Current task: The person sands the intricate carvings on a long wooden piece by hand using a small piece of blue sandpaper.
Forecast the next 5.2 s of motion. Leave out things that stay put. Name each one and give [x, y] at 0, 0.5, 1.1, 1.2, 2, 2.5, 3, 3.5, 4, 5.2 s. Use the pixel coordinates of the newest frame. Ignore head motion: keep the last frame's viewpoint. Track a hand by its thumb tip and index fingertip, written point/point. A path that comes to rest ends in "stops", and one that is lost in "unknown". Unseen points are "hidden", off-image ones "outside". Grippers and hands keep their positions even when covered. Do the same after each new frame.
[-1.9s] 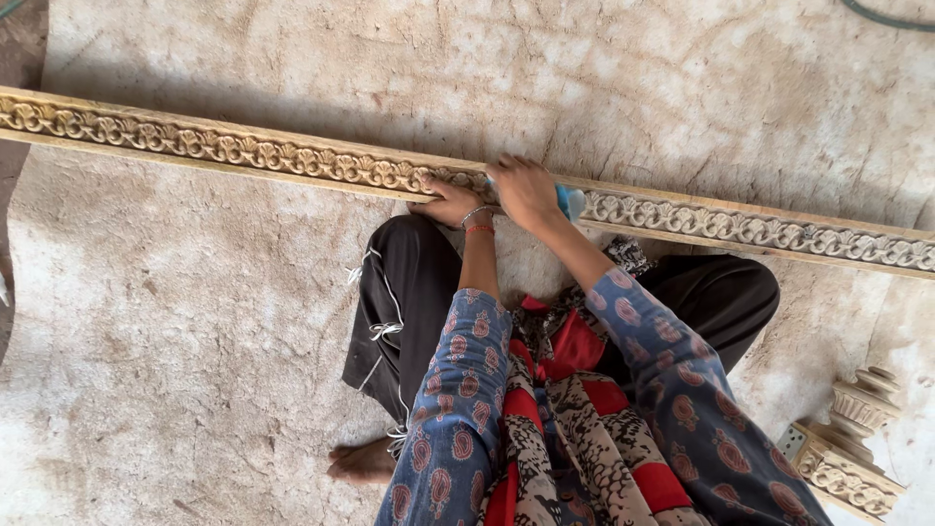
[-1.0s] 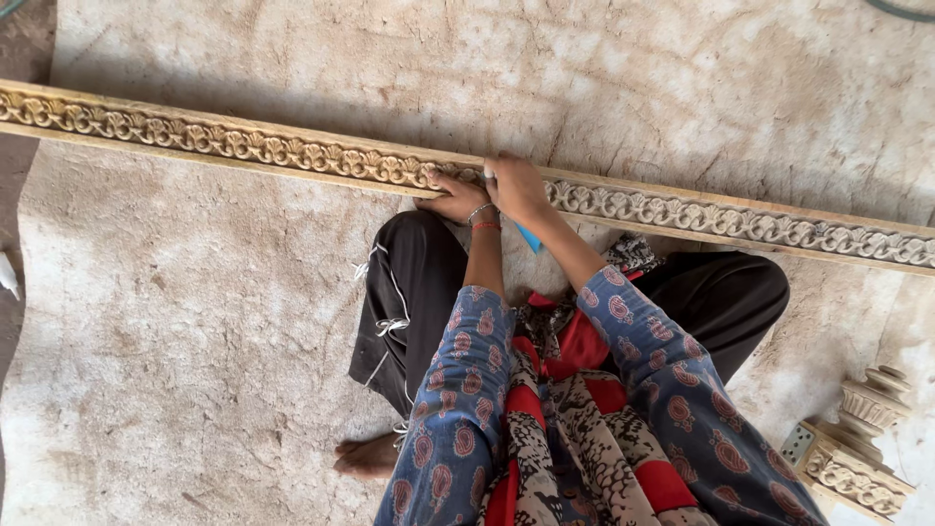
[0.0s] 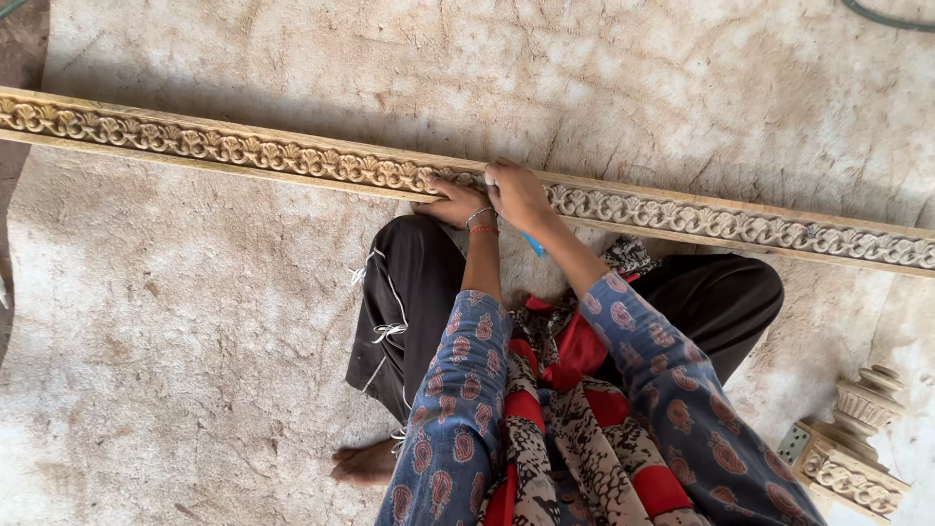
folded blue sandpaper: [530, 241] [532, 243] [557, 218] [559, 222] [555, 216] [515, 190] [495, 185] [488, 176] [497, 181] [508, 224]
left hand: [431, 180]/[414, 199] [430, 179]/[415, 194] [437, 173]/[437, 170] [439, 168]/[419, 161] [421, 144]/[382, 140] stops
right hand: [494, 188]/[497, 183] [492, 188]/[492, 181] [512, 205]/[498, 186] [516, 207]/[500, 186] [511, 202]/[492, 182] [519, 210]/[502, 186] [504, 212]/[499, 192] [493, 201]/[493, 177] [503, 200]/[499, 185] [508, 208]/[495, 183]

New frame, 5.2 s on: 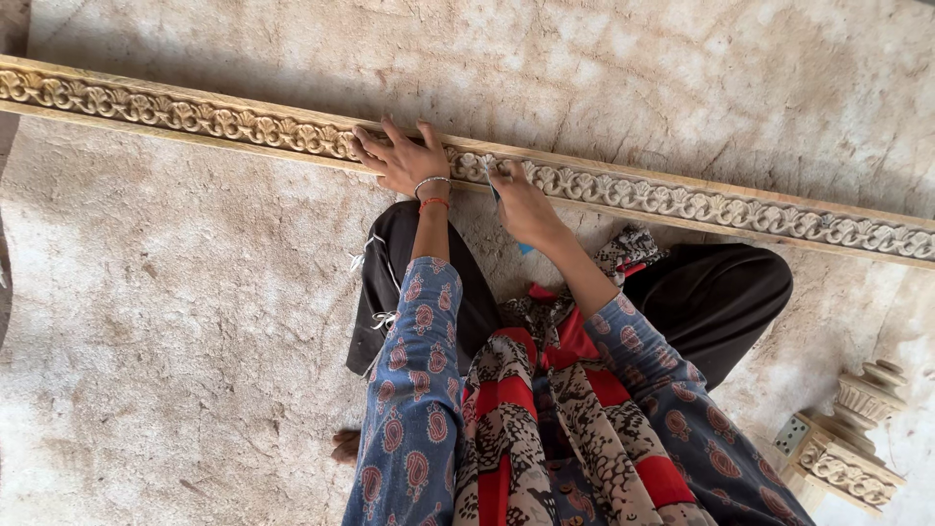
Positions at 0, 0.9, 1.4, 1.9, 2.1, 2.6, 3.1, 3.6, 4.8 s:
folded blue sandpaper: [507, 216] [524, 234] [495, 170] [494, 171] [507, 168] [502, 170] [497, 161] [502, 162] [508, 168]
right hand: [507, 200]/[495, 174] [509, 184]/[497, 172] [512, 182]/[490, 174] [519, 173]/[483, 168] [524, 178]/[497, 171] [536, 181]/[497, 166] [522, 176]/[491, 157] [513, 173]/[493, 155] [524, 183]/[500, 160]

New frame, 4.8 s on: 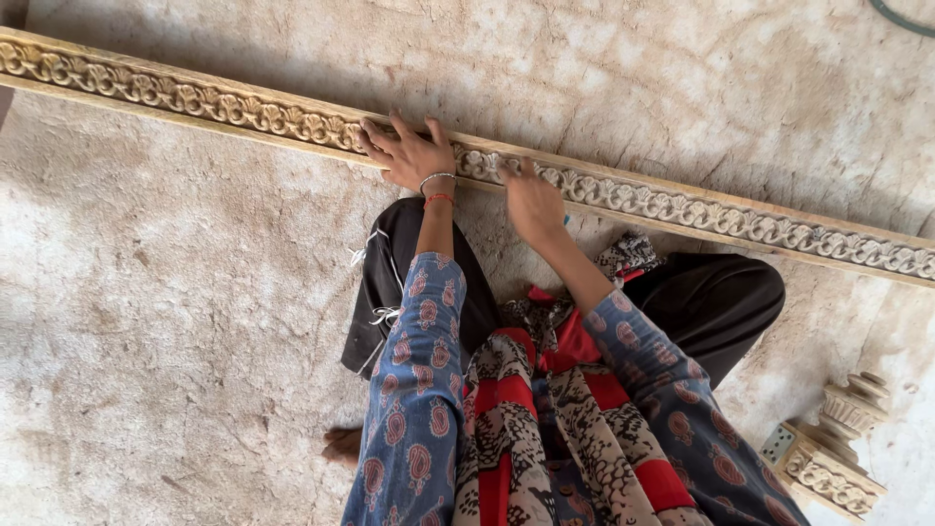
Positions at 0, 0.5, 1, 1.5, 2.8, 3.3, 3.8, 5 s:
folded blue sandpaper: [511, 168] [519, 163] [521, 167] [560, 222] [561, 195] [565, 195] [581, 201] [565, 147]
right hand: [527, 183]/[504, 160] [522, 178]/[513, 160] [526, 186]/[512, 159] [522, 188]/[502, 168] [509, 178]/[499, 163] [505, 176]/[501, 164] [535, 180]/[512, 172] [519, 172]/[517, 174]

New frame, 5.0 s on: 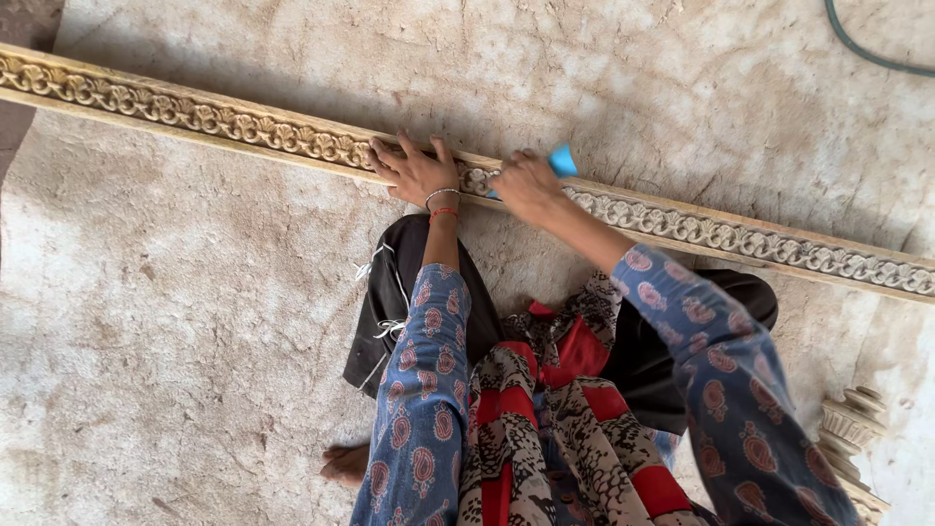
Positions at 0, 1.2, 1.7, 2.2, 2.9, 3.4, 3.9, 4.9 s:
folded blue sandpaper: [557, 164] [516, 140] [518, 139] [561, 166] [575, 204] [569, 210] [574, 201] [556, 183]
right hand: [513, 187]/[512, 190] [495, 183]/[502, 180] [496, 190]/[503, 187] [508, 186]/[510, 191] [508, 192]/[505, 189] [501, 189]/[504, 182] [503, 190]/[506, 182] [503, 183]/[491, 181]

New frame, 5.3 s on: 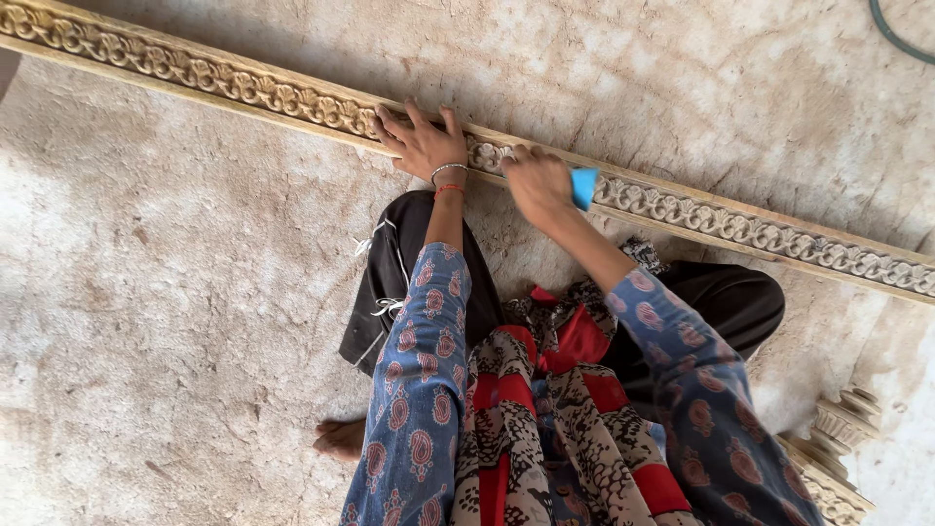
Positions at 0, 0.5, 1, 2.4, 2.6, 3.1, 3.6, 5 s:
folded blue sandpaper: [579, 186] [591, 195] [592, 194] [619, 212] [627, 210] [611, 178] [634, 200] [638, 209]
right hand: [525, 174]/[516, 166] [522, 179]/[525, 177] [533, 188]/[521, 183] [560, 198]/[549, 193] [588, 195]/[564, 189] [569, 178]/[564, 187] [563, 184]/[569, 186] [571, 190]/[569, 195]

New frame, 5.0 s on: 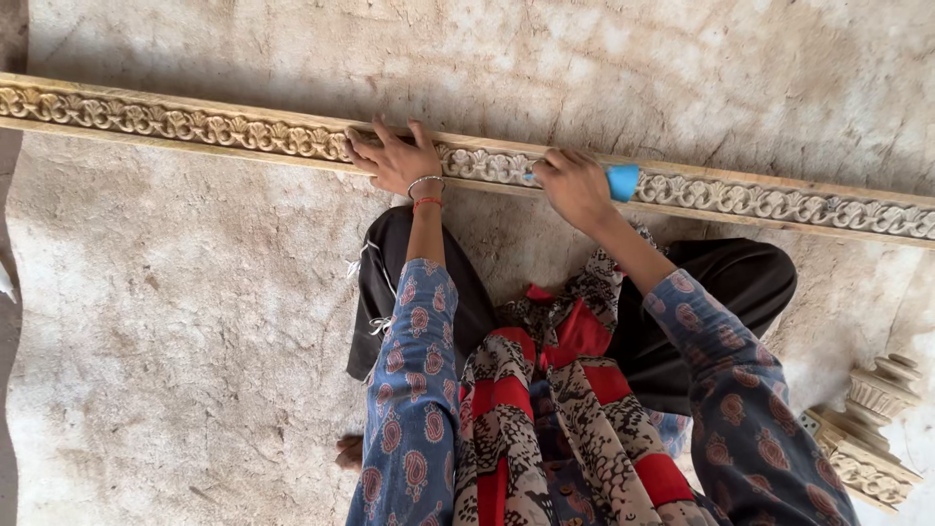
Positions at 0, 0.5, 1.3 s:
folded blue sandpaper: [618, 181] [613, 182] [601, 167]

